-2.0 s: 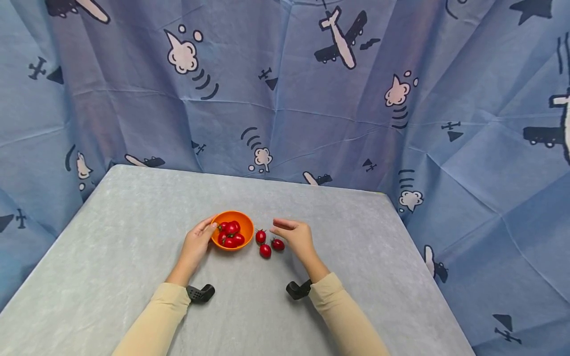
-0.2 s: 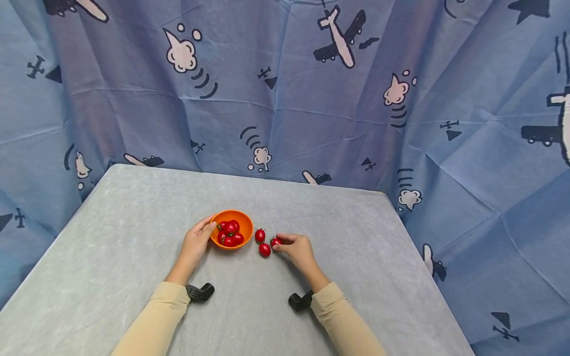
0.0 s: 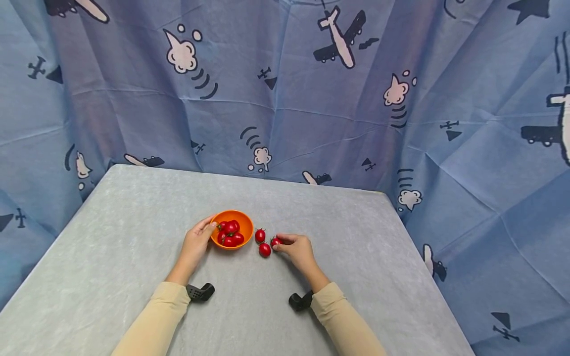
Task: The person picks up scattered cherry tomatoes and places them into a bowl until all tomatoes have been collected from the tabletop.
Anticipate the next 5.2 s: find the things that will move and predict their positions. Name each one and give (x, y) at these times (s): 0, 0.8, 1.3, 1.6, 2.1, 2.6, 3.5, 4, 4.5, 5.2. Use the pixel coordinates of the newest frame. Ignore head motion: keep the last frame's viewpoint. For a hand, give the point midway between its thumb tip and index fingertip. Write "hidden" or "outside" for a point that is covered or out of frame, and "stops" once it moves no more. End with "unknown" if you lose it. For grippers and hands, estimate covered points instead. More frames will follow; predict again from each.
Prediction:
red cherry tomato: (276, 242) (275, 227) (262, 221) (255, 221) (245, 221) (241, 224) (239, 227) (239, 229) (240, 231) (240, 238)
right hand: (284, 241) (283, 225) (271, 220) (263, 219) (254, 219) (249, 220) (247, 223) (245, 227) (247, 227) (267, 221)

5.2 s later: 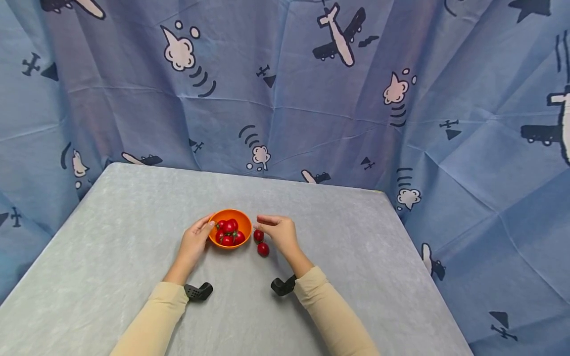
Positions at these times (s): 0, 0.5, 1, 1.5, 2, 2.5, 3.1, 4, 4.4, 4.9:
red cherry tomato: (258, 235) (258, 235) (258, 235) (258, 234) (259, 234) (261, 223) (254, 216) (239, 218) stops
right hand: (266, 220) (271, 224) (270, 227) (266, 228) (266, 230) (269, 221) (263, 214) (247, 216) stops

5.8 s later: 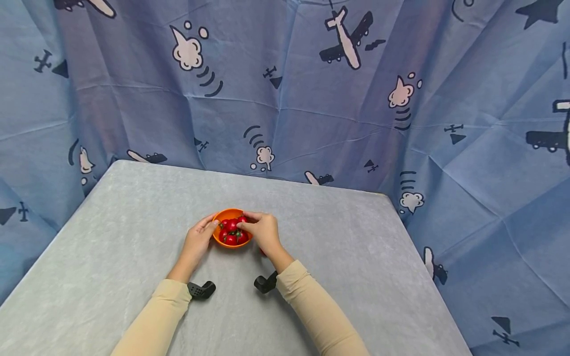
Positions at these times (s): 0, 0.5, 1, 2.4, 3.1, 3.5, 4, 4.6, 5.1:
red cherry tomato: (263, 252) (263, 252) (263, 252) (265, 246) (265, 247) (268, 230) (256, 217) (246, 215) (243, 218)
right hand: (249, 218) (257, 217) (275, 228) (274, 245) (274, 245) (277, 229) (265, 215) (254, 213) (252, 216)

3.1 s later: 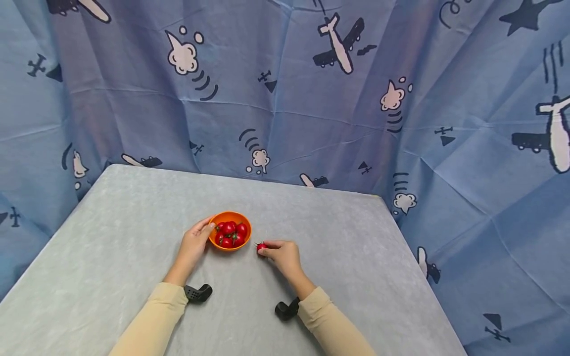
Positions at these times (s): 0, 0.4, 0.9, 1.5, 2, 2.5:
red cherry tomato: (261, 248) (265, 232) (252, 219) (242, 217) (239, 220) (237, 222)
right hand: (270, 247) (273, 231) (261, 217) (250, 215) (248, 218) (246, 220)

